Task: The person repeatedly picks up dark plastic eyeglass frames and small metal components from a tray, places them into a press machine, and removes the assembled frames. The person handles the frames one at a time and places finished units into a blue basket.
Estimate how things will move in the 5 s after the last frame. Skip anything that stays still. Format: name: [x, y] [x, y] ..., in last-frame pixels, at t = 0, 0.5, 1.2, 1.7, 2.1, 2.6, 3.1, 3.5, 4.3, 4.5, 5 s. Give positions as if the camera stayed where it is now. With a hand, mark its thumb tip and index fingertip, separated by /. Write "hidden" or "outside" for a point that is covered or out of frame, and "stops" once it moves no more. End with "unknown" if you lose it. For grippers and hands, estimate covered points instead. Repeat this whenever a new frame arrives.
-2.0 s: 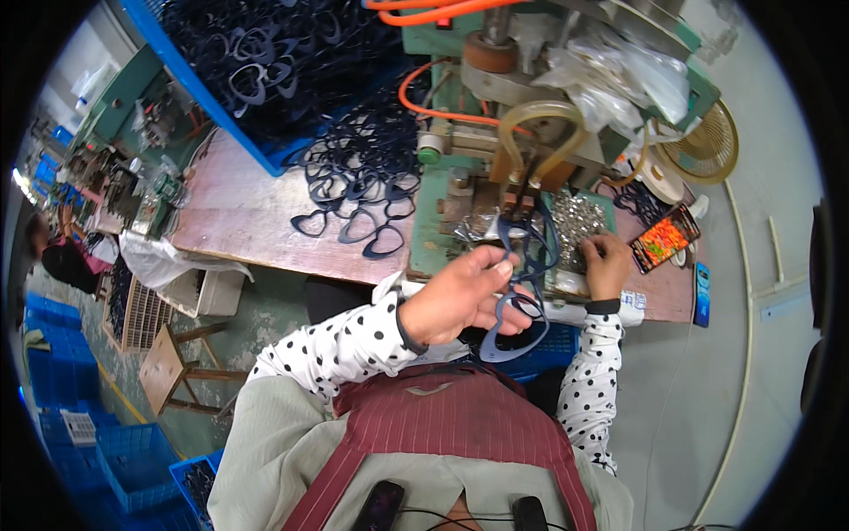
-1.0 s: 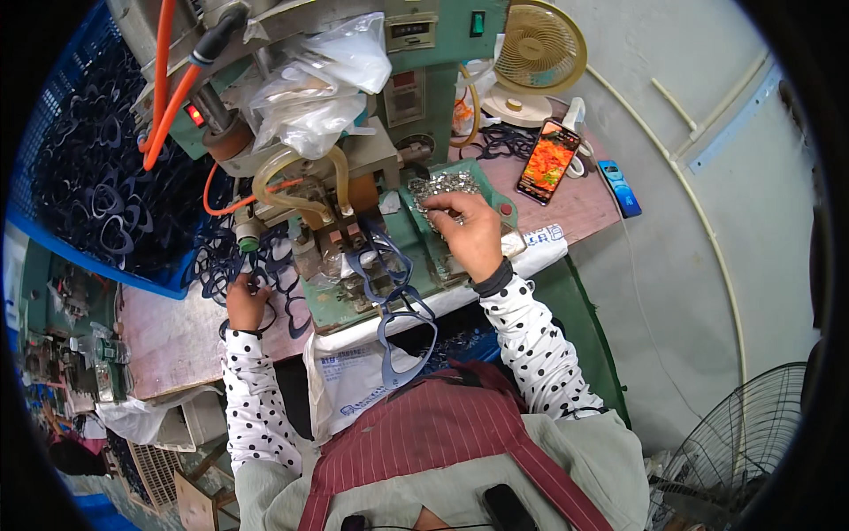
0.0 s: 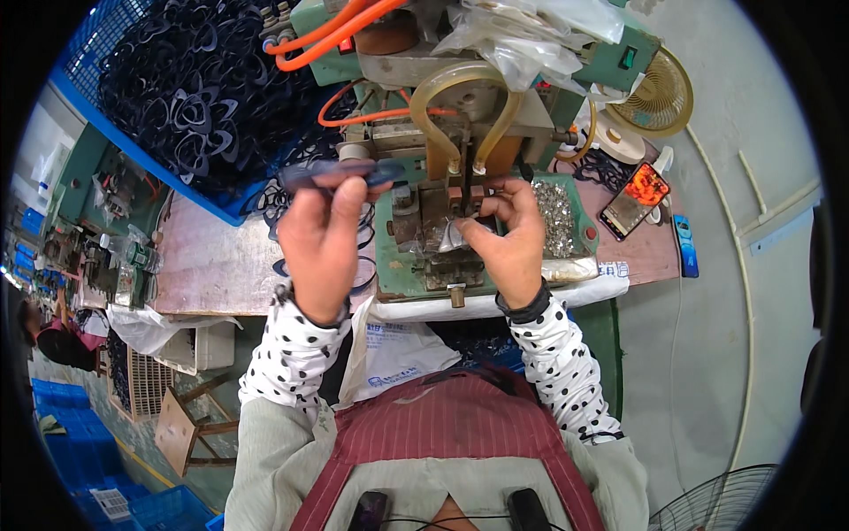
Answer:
navy heart-shaped eyeglass frame: [340, 174] [485, 295] [476, 298] [476, 298] [476, 298] hidden hidden hidden hidden hidden hidden
navy heart-shaped eyeglass frame: hidden hidden hidden hidden [305, 195] [458, 302] [489, 293] stops
navy heart-shaped eyeglass frame: hidden hidden hidden hidden hidden hidden hidden hidden [338, 210] [312, 202] [292, 190]
left hand: [369, 192]/[369, 177] [484, 314]/[503, 291] [356, 209]/[344, 207] [339, 216]/[329, 207] [320, 206]/[318, 195] [469, 313]/[486, 293] [480, 310]/[513, 298] [487, 314]/[512, 300] [347, 231]/[340, 222] [318, 203]/[318, 190] [293, 200]/[306, 159]
right hand: [460, 222]/[486, 186] [562, 220]/[575, 205] [553, 223]/[556, 222] [552, 220]/[556, 215] [536, 218]/[534, 210] [464, 222]/[481, 190] [562, 216]/[573, 202] [558, 225]/[562, 223] [566, 222]/[569, 219] [562, 219]/[562, 213] [492, 225]/[490, 213]

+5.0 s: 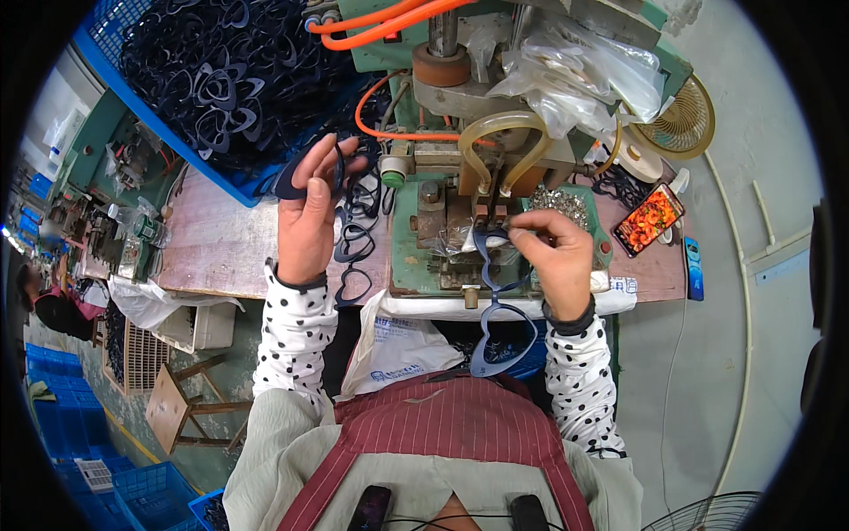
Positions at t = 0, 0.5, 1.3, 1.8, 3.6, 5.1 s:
navy heart-shaped eyeglass frame: [313, 175] [485, 305] [509, 294] [510, 294] hidden hidden
navy heart-shaped eyeglass frame: hidden hidden hidden [335, 207] [501, 297] [499, 298]
left hand: [321, 184]/[336, 144] [488, 364]/[510, 339] [498, 357]/[523, 331] [356, 205]/[338, 210] [494, 314]/[528, 304] [349, 200]/[329, 176]
right hand: [516, 231]/[515, 218] [503, 221]/[531, 188] [566, 238]/[572, 235] [582, 231]/[584, 226] [577, 250]/[585, 238] [543, 225]/[543, 212]

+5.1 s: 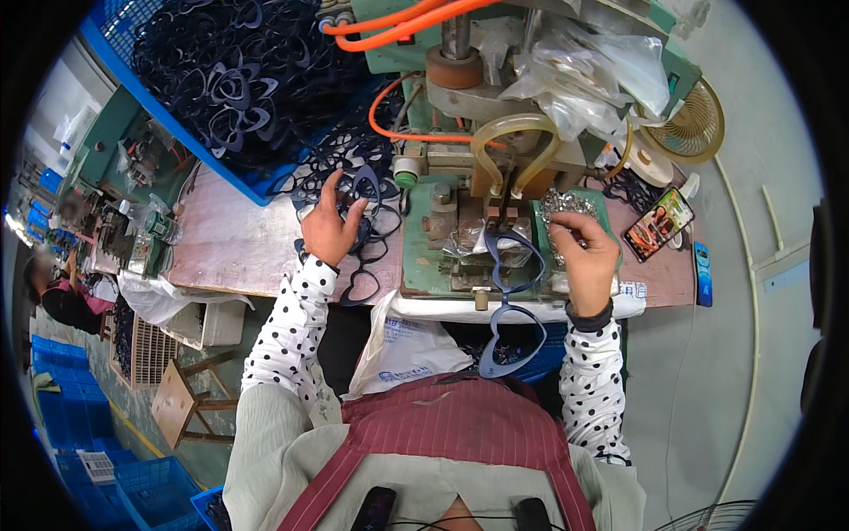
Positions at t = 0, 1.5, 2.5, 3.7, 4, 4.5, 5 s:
navy heart-shaped eyeglass frame: [358, 202] [514, 298] [505, 302] hidden hidden hidden hidden
navy heart-shaped eyeglass frame: hidden hidden [365, 226] [511, 301] [512, 304] [489, 298] [489, 298]
left hand: [361, 201]/[342, 176] [508, 321]/[530, 299] [381, 231]/[368, 198] [502, 316]/[536, 304] [505, 320]/[538, 310] [382, 195]/[357, 194] [353, 196]/[349, 193]
right hand: [554, 228]/[554, 215] [578, 240]/[581, 237] [562, 226]/[560, 212] [584, 253]/[594, 241] [583, 244]/[586, 240] [586, 239]/[590, 235] [571, 232]/[572, 227]

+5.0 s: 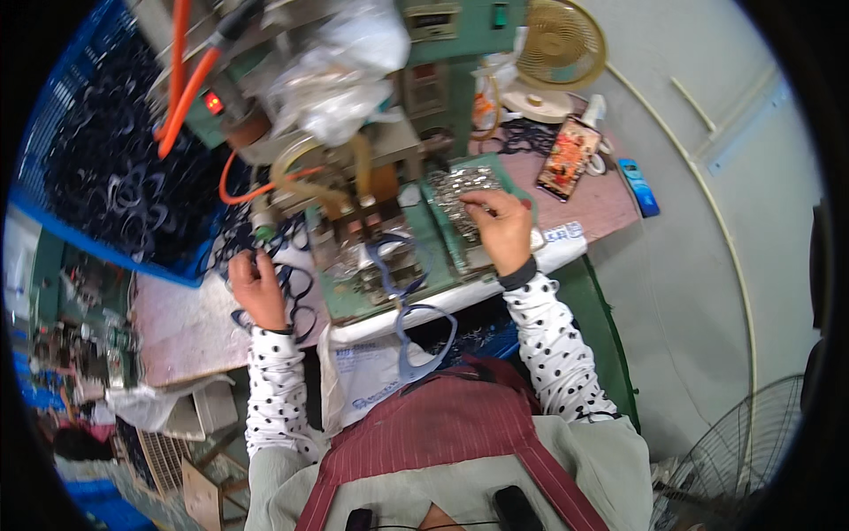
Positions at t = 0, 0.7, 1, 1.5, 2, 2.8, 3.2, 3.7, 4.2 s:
navy heart-shaped eyeglass frame: [249, 265] [396, 331] [410, 303] [410, 306] [408, 303] [408, 303] [408, 303] hidden hidden
navy heart-shaped eyeglass frame: [300, 303] [300, 303] [300, 303] [300, 303] [300, 303] [271, 293] [280, 272] [418, 302] [419, 299]
left hand: [260, 253]/[256, 252] [410, 335]/[423, 315] [416, 312]/[437, 294] [409, 314]/[428, 292] [309, 371]/[300, 345] [262, 291]/[256, 285] [273, 256]/[273, 254] [421, 313]/[432, 293] [425, 312]/[437, 289]
right hand: [469, 206]/[468, 200] [377, 231]/[395, 191] [450, 190]/[465, 163] [474, 214]/[482, 210] [484, 205]/[484, 204] [437, 222]/[429, 209] [385, 233]/[401, 195] [464, 188]/[479, 160] [486, 211]/[490, 207]

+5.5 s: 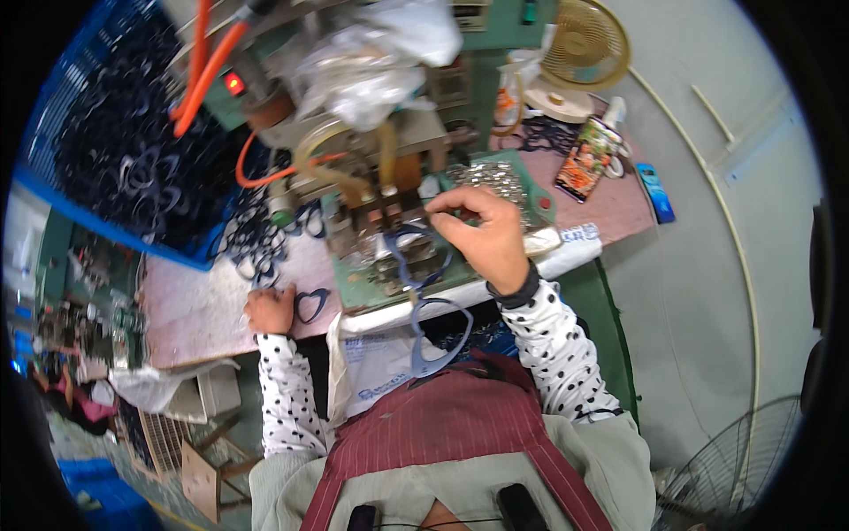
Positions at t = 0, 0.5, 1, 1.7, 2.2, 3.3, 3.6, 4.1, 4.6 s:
navy heart-shaped eyeglass frame: [295, 305] [247, 302] [433, 293] [438, 293] [424, 293] [424, 293] hidden hidden hidden
navy heart-shaped eyeglass frame: hidden hidden hidden hidden hidden [254, 256] [259, 252] [266, 271] [260, 244]
left hand: [292, 290]/[279, 301] [227, 267]/[238, 277] [444, 321]/[434, 304] [449, 325]/[440, 291] [300, 197]/[288, 198] [233, 229]/[246, 234] [252, 227]/[260, 227] [255, 259]/[261, 250] [278, 224]/[275, 196]
right hand: [438, 219]/[433, 205] [394, 223]/[413, 186] [494, 181]/[502, 163] [504, 205]/[509, 198] [506, 201]/[510, 200] [483, 195]/[481, 189] [472, 205]/[468, 195] [427, 223]/[427, 202] [394, 222]/[417, 178]

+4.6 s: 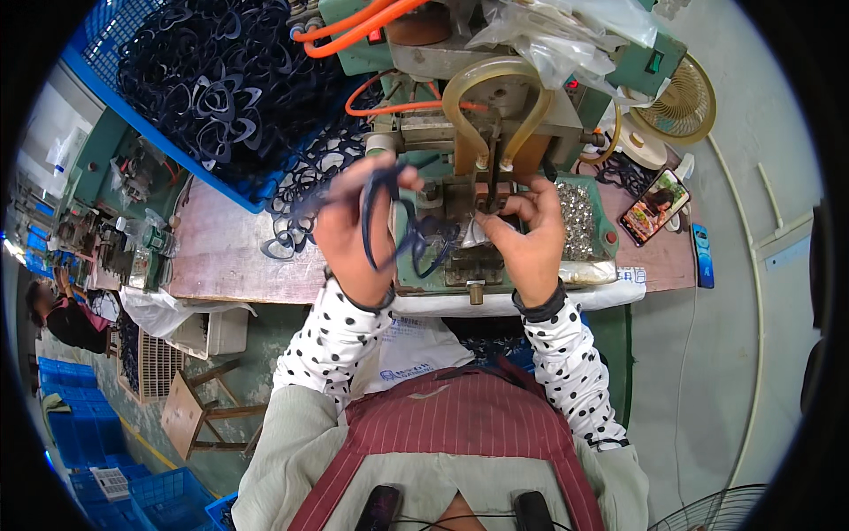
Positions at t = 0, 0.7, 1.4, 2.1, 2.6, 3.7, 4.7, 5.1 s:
navy heart-shaped eyeglass frame: [356, 199] [368, 176] [367, 163] [374, 149] [388, 231] hidden hidden hidden
left hand: [383, 184]/[385, 155] [343, 162]/[360, 134] [351, 156]/[365, 131] [385, 164]/[394, 146] [402, 242]/[411, 227] [447, 344]/[440, 341] stops
right hand: [482, 215]/[512, 181] [574, 288]/[575, 277] [526, 215]/[529, 199] [489, 219]/[521, 187] [487, 210]/[520, 177] [555, 411]/[563, 412] [553, 423]/[557, 421] [549, 426]/[553, 425]

